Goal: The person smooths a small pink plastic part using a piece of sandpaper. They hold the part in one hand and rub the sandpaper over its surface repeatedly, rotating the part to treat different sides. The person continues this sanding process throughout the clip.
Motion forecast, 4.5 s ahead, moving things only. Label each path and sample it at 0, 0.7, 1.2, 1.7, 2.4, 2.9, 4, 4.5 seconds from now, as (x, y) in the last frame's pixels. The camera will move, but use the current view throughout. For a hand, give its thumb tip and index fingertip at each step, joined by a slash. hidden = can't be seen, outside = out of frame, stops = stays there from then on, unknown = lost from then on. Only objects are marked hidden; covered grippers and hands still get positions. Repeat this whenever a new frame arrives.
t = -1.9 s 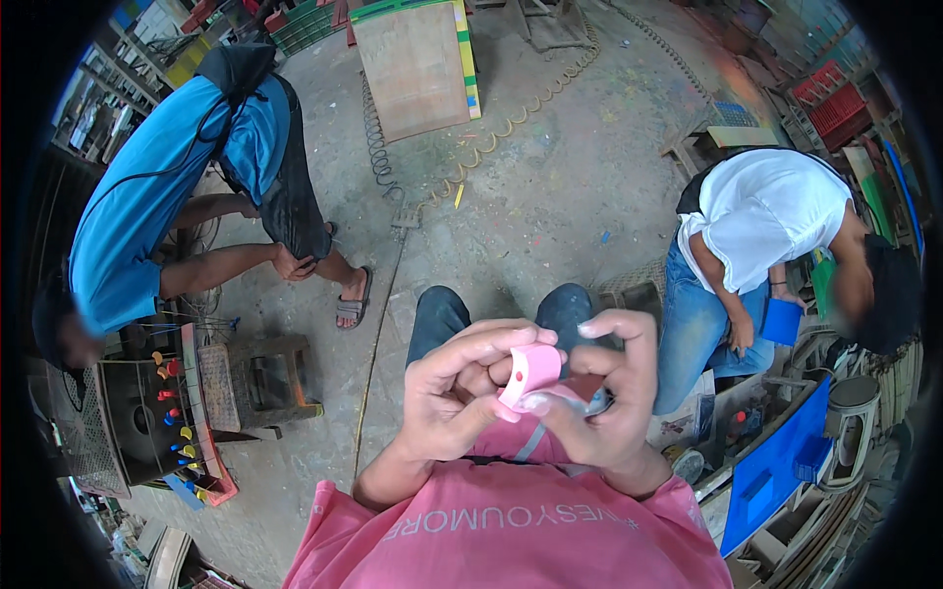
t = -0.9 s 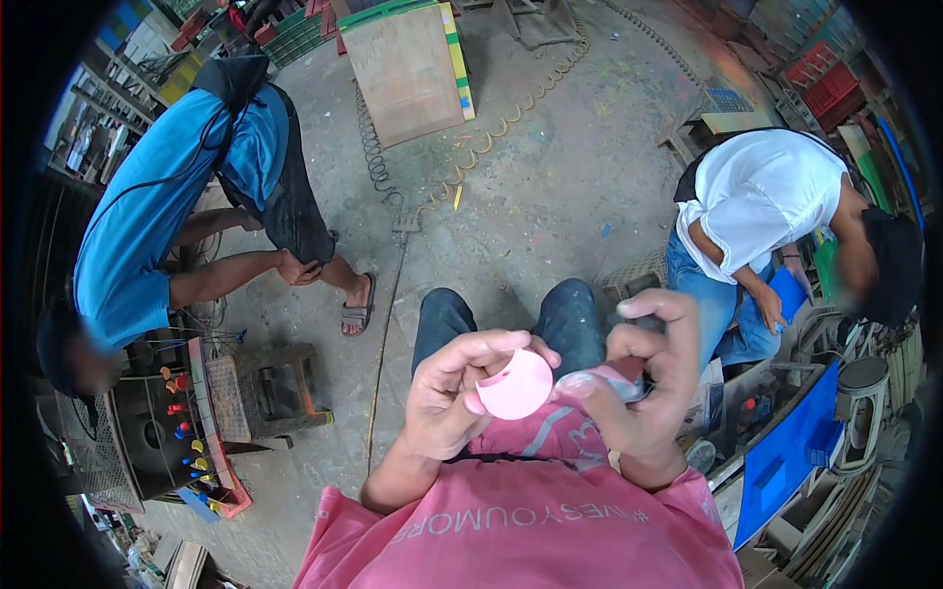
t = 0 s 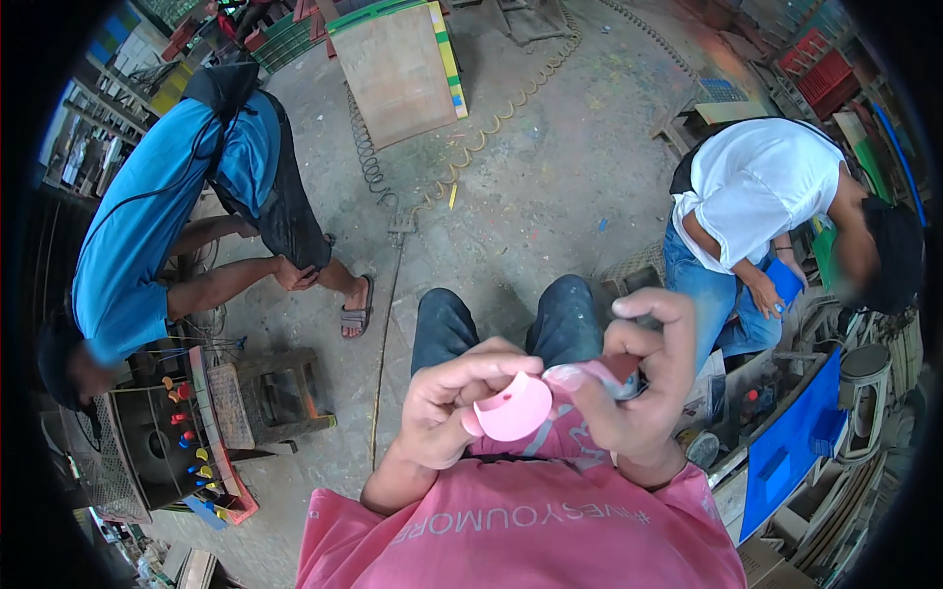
small pink crescent-shaped part: (514, 408) (507, 391) (518, 365) (525, 349) (529, 349) (525, 360) (531, 370) (535, 382)
piece of sandpaper: (606, 377) (597, 383) (600, 350) (583, 366) (582, 374) (613, 333) (588, 378) (616, 374)
left hand: (478, 430)/(529, 365) (475, 414)/(525, 341) (505, 401)/(497, 331) (516, 382)/(500, 326) (519, 383)/(501, 321) (506, 386)/(498, 327) (506, 395)/(516, 327) (512, 404)/(531, 343)
right hand: (549, 379)/(618, 308) (535, 372)/(588, 298) (551, 348)/(604, 284) (538, 368)/(586, 300) (536, 373)/(585, 303) (564, 331)/(620, 271) (537, 370)/(581, 295) (557, 367)/(613, 288)

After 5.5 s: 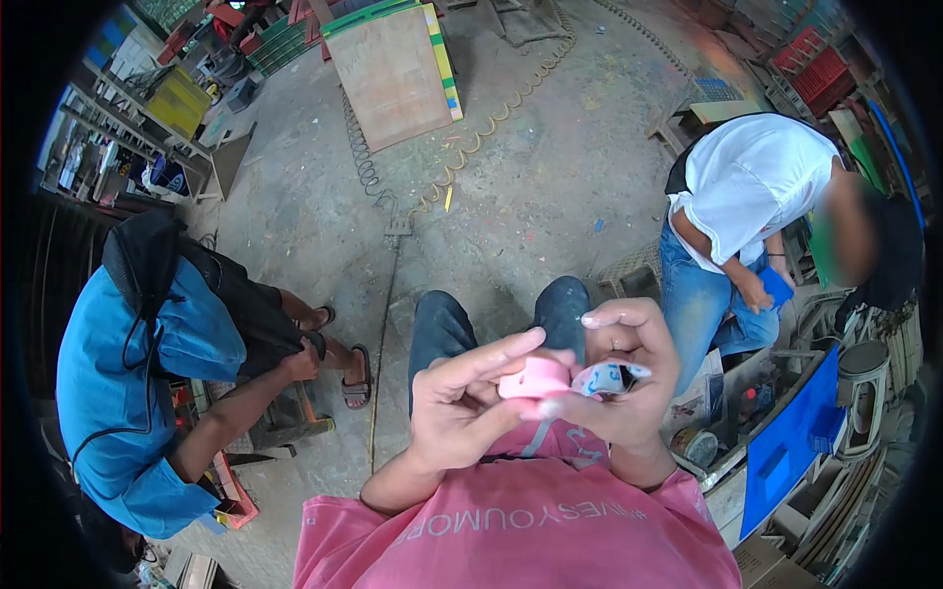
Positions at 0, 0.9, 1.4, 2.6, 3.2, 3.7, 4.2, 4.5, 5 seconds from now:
small pink crescent-shaped part: (533, 380) (523, 395) (511, 397) (514, 388) (513, 394) (517, 398) (518, 405) (518, 411) (527, 405)
piece of sandpaper: (607, 378) (618, 361) (595, 373) (603, 381) (603, 383) (610, 368) (590, 380) (605, 364) (585, 318)
left hand: (529, 403)/(531, 330) (545, 415)/(538, 344) (533, 419)/(534, 367) (528, 409)/(531, 363) (520, 405)/(529, 364) (519, 400)/(536, 365) (520, 406)/(544, 345) (526, 408)/(541, 337) (526, 417)/(540, 334)
right hand: (544, 403)/(596, 318) (561, 374)/(607, 296) (543, 392)/(568, 308) (549, 382)/(582, 302) (550, 389)/(580, 310) (553, 387)/(579, 307) (538, 406)/(555, 324) (555, 390)/(570, 305) (544, 431)/(569, 294)

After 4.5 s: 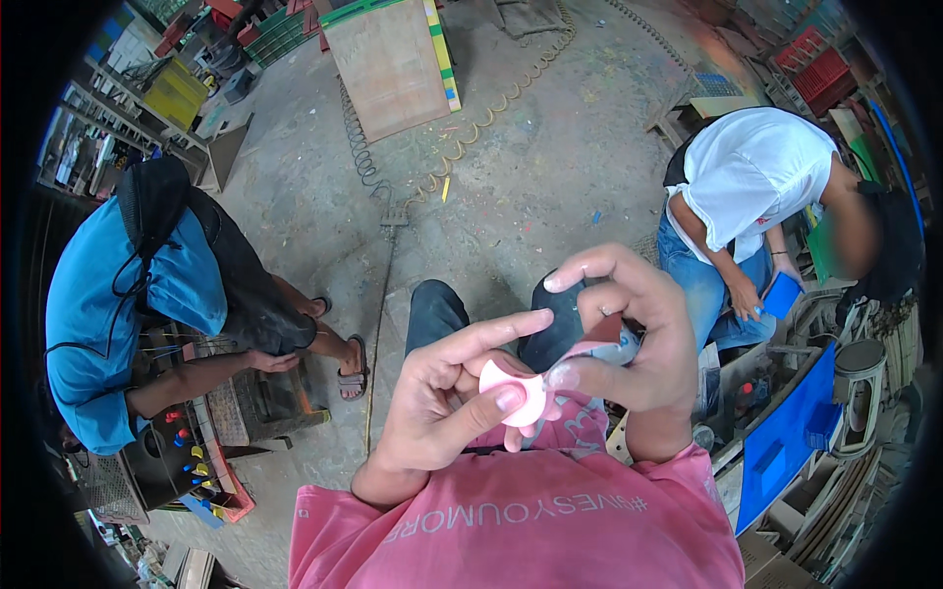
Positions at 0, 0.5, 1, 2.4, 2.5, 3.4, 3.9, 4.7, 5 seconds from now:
small pink crescent-shaped part: (514, 393) (523, 387) (523, 402) (517, 406) (513, 400) (509, 350) (518, 346) (534, 357) (537, 358)
piece of sandpaper: (604, 343) (583, 293) (601, 294) (603, 358) (589, 362) (569, 363) (575, 368) (610, 359) (593, 375)
left hand: (522, 389)/(537, 317) (522, 399)/(536, 313) (522, 408)/(544, 335) (507, 390)/(536, 348) (506, 385)/(539, 345) (514, 370)/(497, 340) (525, 367)/(494, 349) (543, 377)/(513, 356) (545, 381)/(507, 362)
right hand: (552, 370)/(567, 282) (541, 412)/(566, 267) (567, 373)/(578, 264) (552, 391)/(577, 284) (544, 414)/(559, 296) (518, 362)/(567, 279) (523, 361)/(571, 291) (571, 348)/(615, 293) (541, 367)/(598, 303)

